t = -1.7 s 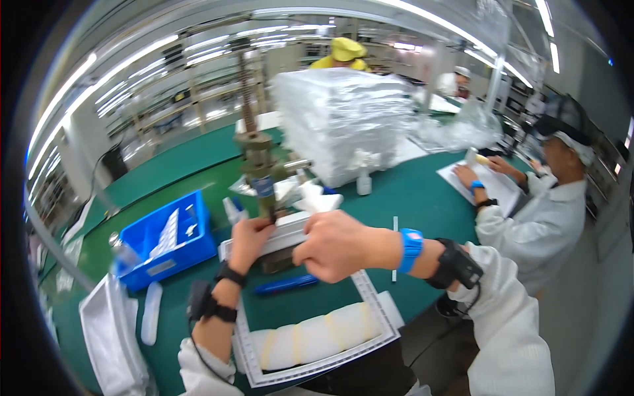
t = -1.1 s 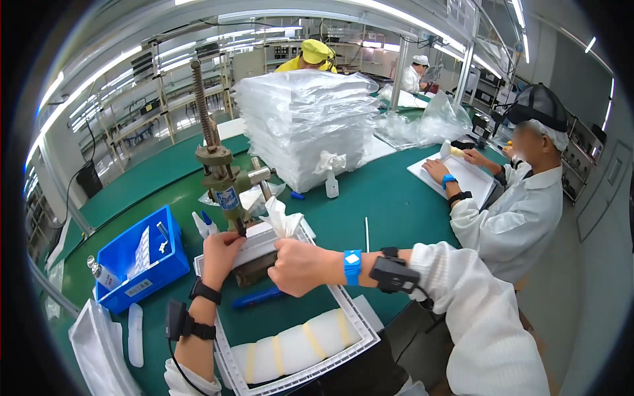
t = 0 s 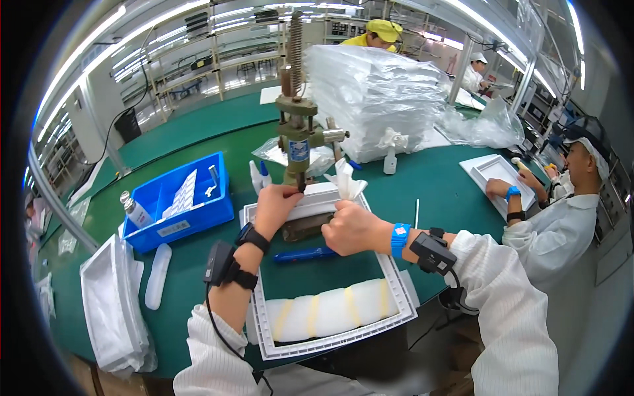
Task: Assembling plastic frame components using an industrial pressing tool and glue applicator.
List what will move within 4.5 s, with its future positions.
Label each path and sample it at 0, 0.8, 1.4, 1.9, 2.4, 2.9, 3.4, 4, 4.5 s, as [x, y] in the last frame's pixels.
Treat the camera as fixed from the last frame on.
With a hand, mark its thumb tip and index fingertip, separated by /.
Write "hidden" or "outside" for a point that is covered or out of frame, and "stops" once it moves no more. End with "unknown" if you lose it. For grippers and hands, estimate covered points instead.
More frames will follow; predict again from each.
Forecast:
cloth-wrapped press lever: [347, 184] [350, 181] [349, 181] [354, 176] [340, 74] [330, 94] stops
blue tester pen: [303, 255] [303, 255] [303, 255] [303, 255] [303, 255] [299, 255] [316, 230] [323, 223] [306, 261]
small dark rod: hidden hidden hidden hidden [287, 184] [232, 252] [242, 257] stops
left hand: [300, 195]/[295, 190] [303, 194]/[299, 189] [302, 194]/[299, 189] [306, 192]/[303, 187] [284, 189]/[280, 186] [232, 257]/[233, 255] [242, 262]/[241, 259] stops
right hand: [335, 237]/[345, 236] [338, 235]/[346, 234] [335, 234]/[346, 234] [341, 234]/[355, 232] [341, 47]/[330, 45] [308, 255]/[304, 244] [314, 217]/[313, 226] [320, 207]/[320, 219] [305, 259]/[304, 261]

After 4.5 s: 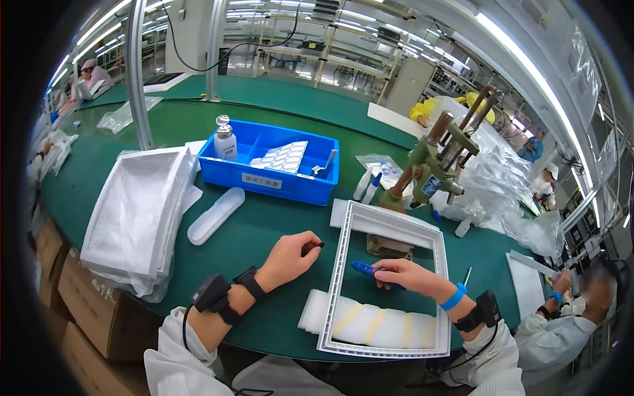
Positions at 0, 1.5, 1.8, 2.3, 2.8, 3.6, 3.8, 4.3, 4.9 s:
blue tester pen: [376, 275] [403, 328] [387, 311] [415, 286] [417, 286] [416, 284] [405, 290] [363, 272] [363, 272]
left hand: [318, 250]/[317, 245] [316, 246]/[315, 241] [314, 248]/[313, 244] [310, 249]/[310, 246] [307, 250]/[308, 248] [308, 251]/[308, 248] [310, 253]/[309, 250] [311, 255]/[312, 247] [308, 240]/[310, 234]
right hand: [378, 273]/[370, 274] [407, 332]/[402, 325] [395, 315]/[384, 309] [417, 283]/[408, 281] [424, 284]/[415, 286] [427, 282]/[418, 285] [415, 279]/[405, 284] [467, 234]/[468, 231] [454, 226]/[460, 224]

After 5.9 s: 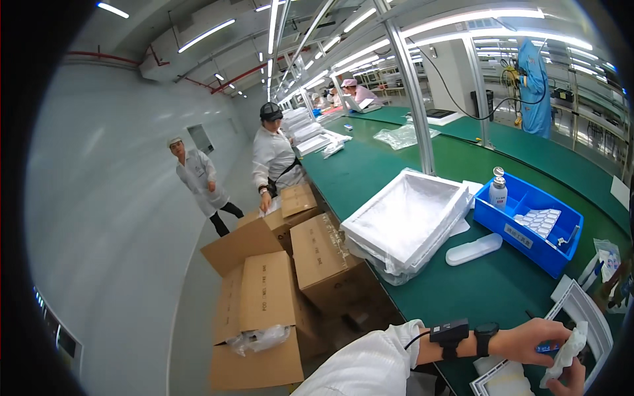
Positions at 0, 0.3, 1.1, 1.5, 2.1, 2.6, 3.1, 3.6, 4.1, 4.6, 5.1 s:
white rectangular plastic frame: [550, 351] [550, 351] [550, 351] [550, 351] [550, 351] [557, 373] [550, 373] [547, 368] [543, 368] stops
translucent glue bottle: [552, 374] [552, 381] [561, 366] [564, 367] [580, 366] hidden hidden hidden hidden hidden hidden
crumpled white tissue: [571, 346] [571, 347] [553, 301] [534, 261] [524, 288] [520, 283] stops
left hand: [545, 366]/[570, 338] [550, 360]/[568, 345] [539, 292]/[546, 289] [523, 258]/[528, 255] [519, 277]/[527, 258] [530, 310]/[536, 300] [528, 295]/[531, 292] [522, 289]/[524, 287] [520, 286]/[522, 284] stops
right hand: [552, 380]/[557, 362] [545, 392]/[555, 372] [543, 383]/[550, 369] [546, 383]/[554, 368] [559, 381]/[570, 361] unknown

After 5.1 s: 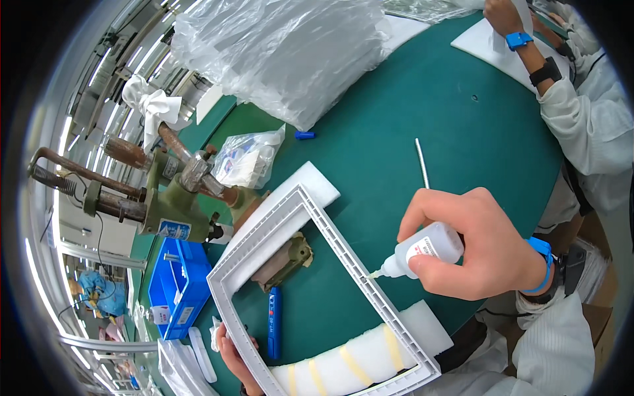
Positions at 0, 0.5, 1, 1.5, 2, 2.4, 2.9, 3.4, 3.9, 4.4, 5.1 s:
white rectangular plastic frame: [311, 302] [311, 300] [316, 302] [316, 311] [317, 320] [316, 320] [317, 319] [318, 319] [316, 311] stops
translucent glue bottle: [424, 251] [416, 257] [471, 264] [483, 359] [441, 386] [449, 387] outside outside [475, 349] [483, 242] [484, 247]
crumpled white tissue: [215, 335] [215, 335] [215, 335] [215, 335] [215, 335] [215, 335] [215, 335] [215, 335] [215, 335] [313, 383] [358, 389]
left hand: [219, 339]/[224, 321] [218, 338]/[224, 321] [222, 337]/[227, 320] [231, 328]/[232, 309] [234, 324]/[232, 306] [236, 323]/[234, 306] unknown
right hand: [424, 262]/[424, 244] [414, 270]/[411, 250] [479, 268]/[461, 249] [501, 369]/[488, 335] [441, 395]/[439, 373] outside/[445, 373] outside/[428, 393] outside [482, 366]/[478, 320] [502, 251]/[483, 219] [500, 253]/[481, 222]

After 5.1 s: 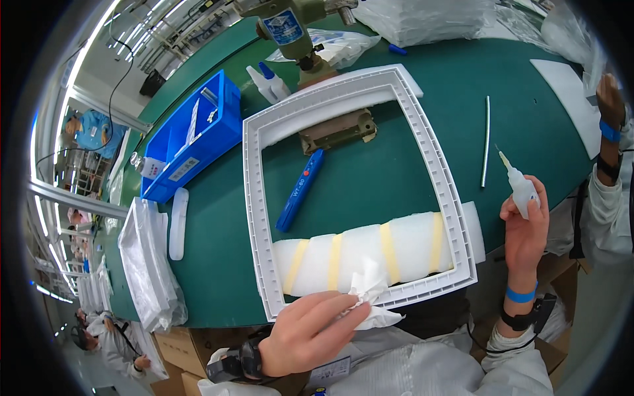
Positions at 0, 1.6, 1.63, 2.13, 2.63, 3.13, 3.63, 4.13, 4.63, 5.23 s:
white rectangular plastic frame: [352, 193] [352, 193] [352, 193] [362, 216] [319, 207] [350, 180] [350, 183] [352, 191] [352, 189] [345, 188]
translucent glue bottle: [522, 192] [519, 176] [519, 175] [514, 172] [523, 170] [543, 201] [475, 281] [472, 291] [474, 299] [481, 286]
crumpled white tissue: [371, 295] [212, 225] stops
left hand: [342, 326]/[365, 311] [247, 206]/[259, 178] [251, 202]/[265, 176] [268, 244]/[272, 240] [309, 314]/[296, 308] [377, 272]/[365, 269] [326, 302]/[312, 286] [306, 300]/[295, 284] [307, 303]/[295, 286] [300, 306]/[288, 288]
right hand: [536, 198]/[523, 175] [532, 182]/[518, 162] [532, 180]/[518, 162] [528, 175]/[513, 165] [535, 174]/[522, 167] [550, 206]/[538, 206] [474, 289]/[478, 260] [459, 301]/[474, 270] [458, 309]/[473, 277] [473, 295]/[482, 263]

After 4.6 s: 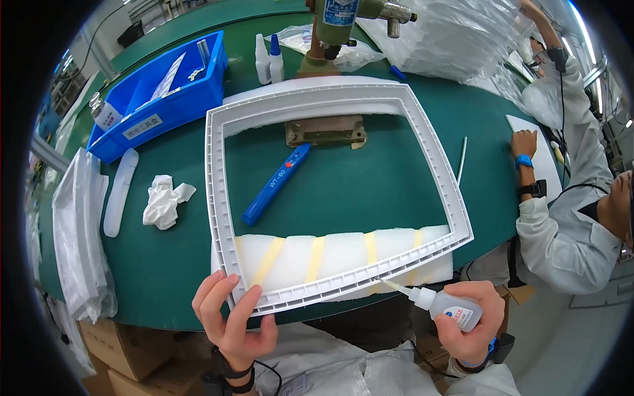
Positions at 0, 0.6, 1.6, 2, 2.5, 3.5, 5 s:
white rectangular plastic frame: [330, 193] [327, 190] [353, 222] [338, 228] [318, 179] [327, 199] [327, 199]
translucent glue bottle: [451, 309] [453, 298] [488, 236] [486, 233] [488, 243] [429, 316] [435, 333]
left hand: [267, 312]/[255, 290] [262, 315]/[248, 292] [236, 155]/[225, 177] [200, 226]/[209, 246] [206, 224]/[213, 211] [215, 280]/[205, 243] [216, 284]/[210, 252]
right hand: [434, 318]/[450, 289] [447, 306]/[453, 278] [499, 242]/[491, 224] [497, 238]/[490, 221] [500, 249]/[490, 231] [425, 324]/[429, 299] [421, 341]/[435, 311]

